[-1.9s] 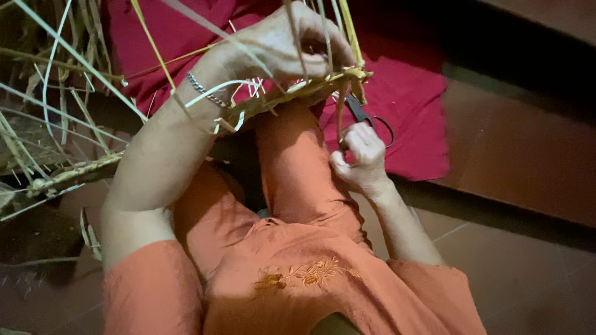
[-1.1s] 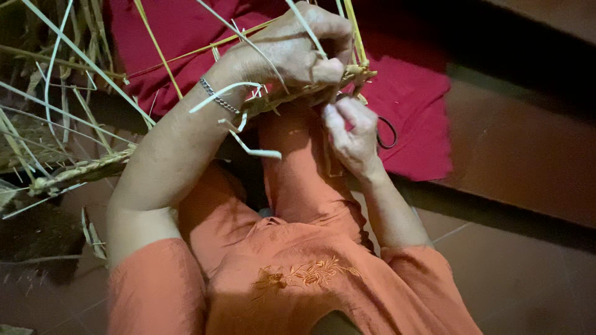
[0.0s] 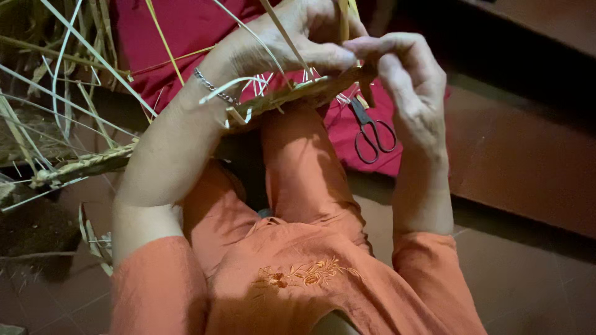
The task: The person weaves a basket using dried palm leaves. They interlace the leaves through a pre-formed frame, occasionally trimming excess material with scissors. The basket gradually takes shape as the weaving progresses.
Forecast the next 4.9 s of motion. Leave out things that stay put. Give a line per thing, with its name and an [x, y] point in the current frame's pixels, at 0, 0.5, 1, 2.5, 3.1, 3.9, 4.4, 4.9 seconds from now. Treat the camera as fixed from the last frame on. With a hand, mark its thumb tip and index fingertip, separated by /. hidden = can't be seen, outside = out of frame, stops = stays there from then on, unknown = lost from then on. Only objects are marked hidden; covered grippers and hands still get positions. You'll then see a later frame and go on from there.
tan dried palm leaf strip: [344, 20] [347, 32] [351, 44] [336, 36] [332, 39] [332, 37] [334, 108] [330, 120]
right hand: [388, 58]/[374, 50] [341, 109]/[341, 91] [339, 108]/[335, 84] [333, 108]/[335, 88] [332, 109]/[335, 89] [331, 100]/[343, 89] [344, 137]/[350, 140] [338, 146]/[343, 123]

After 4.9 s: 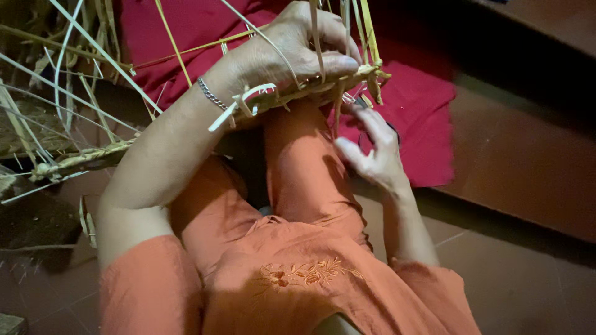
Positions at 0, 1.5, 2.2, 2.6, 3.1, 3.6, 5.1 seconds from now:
tan dried palm leaf strip: [337, 114] [336, 26] [342, 36] [345, 41] [349, 49] [331, 45] [329, 49]
left hand: [352, 68]/[351, 63] [343, 48]/[365, 37] [347, 9]/[346, 13] unknown
right hand: [343, 141]/[350, 118] [417, 74]/[389, 81] [352, 63]/[357, 60] [358, 71]/[362, 66] [355, 67]/[357, 53] [362, 47]/[356, 37] [354, 109]/[356, 101]

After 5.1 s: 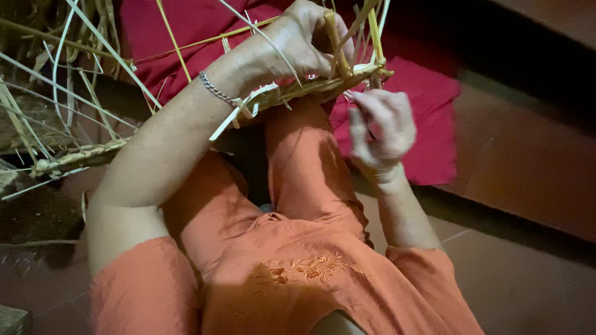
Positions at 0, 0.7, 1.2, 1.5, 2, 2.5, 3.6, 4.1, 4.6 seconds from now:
tan dried palm leaf strip: [335, 42] [329, 44] [336, 107] [340, 122] [343, 118] [332, 99] [328, 38] [329, 54] hidden
left hand: [344, 72]/[353, 56] [333, 69]/[337, 60] [331, 75]/[337, 65] [328, 73]/[344, 74] [342, 79]/[340, 74] [307, 78]/[341, 72] [327, 63]/[349, 48] [326, 27]/[316, 19] unknown
right hand: [360, 105]/[363, 96] [339, 85]/[349, 82] [345, 138]/[353, 141] [347, 160]/[352, 159] [348, 150]/[354, 145] [327, 113]/[331, 115] [343, 101]/[350, 66] [340, 95]/[339, 100] [337, 86]/[338, 104]

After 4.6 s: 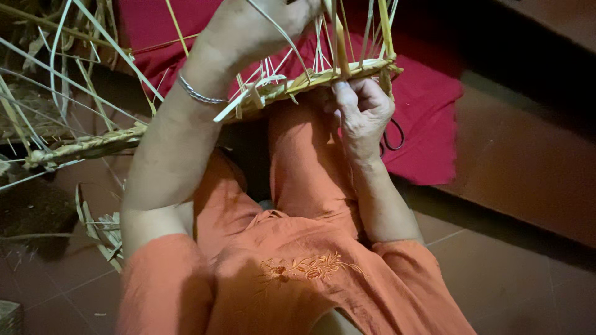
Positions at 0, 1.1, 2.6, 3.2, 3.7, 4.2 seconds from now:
tan dried palm leaf strip: hidden [349, 56] [327, 122] [338, 19] [335, 39] hidden
right hand: [342, 81]/[342, 99] [343, 87]/[356, 83] [315, 177]/[325, 170] [395, 72]/[396, 56] [337, 99]/[339, 99] [335, 84]/[335, 94]

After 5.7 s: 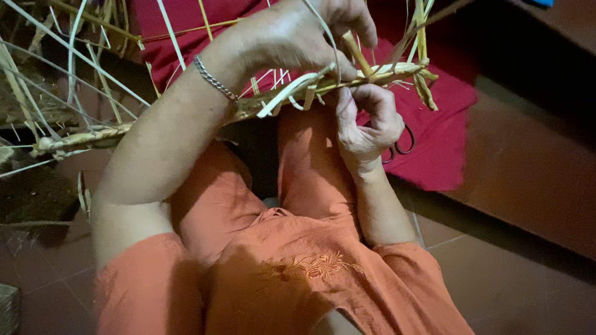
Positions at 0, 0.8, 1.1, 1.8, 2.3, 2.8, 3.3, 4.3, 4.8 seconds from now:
tan dried palm leaf strip: [358, 54] [338, 115] [343, 100] [358, 102] [348, 34] [353, 46] [353, 53] [353, 66] [349, 64]
left hand: [349, 75]/[367, 42] [371, 52]/[362, 54] [363, 67]/[360, 60] [348, 107]/[397, 40] [343, 67]/[375, 44] [347, 44]/[352, 3] unknown
right hand: [347, 90]/[359, 92] [348, 152]/[348, 148] [336, 113]/[341, 112] [358, 105]/[366, 111] [379, 85]/[378, 78] [361, 84]/[371, 75] [350, 88]/[362, 93] [350, 91]/[365, 85] [345, 94]/[354, 95]

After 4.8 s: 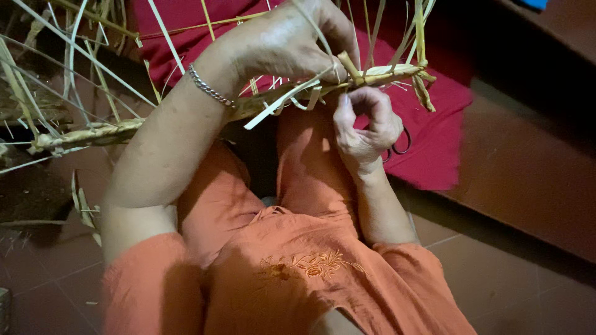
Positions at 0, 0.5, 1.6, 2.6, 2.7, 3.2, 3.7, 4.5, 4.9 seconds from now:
tan dried palm leaf strip: [349, 65] [344, 110] [345, 50] [343, 57] [345, 61] [350, 69] [345, 76] [337, 106] [356, 66]
left hand: [341, 77]/[352, 69] [334, 74]/[354, 78] [329, 60]/[368, 45] [328, 55]/[338, 42] [335, 49]/[345, 43] [346, 73]/[348, 60] [336, 70]/[349, 65] [335, 74]/[351, 67] [341, 80]/[359, 61]
right hand: [345, 95]/[353, 96] [345, 125]/[353, 126] [347, 101]/[352, 79] [350, 88]/[350, 97] [351, 90]/[350, 98] [351, 89]/[357, 94] [344, 95]/[360, 88] [327, 126]/[334, 121] [367, 96]/[365, 87]

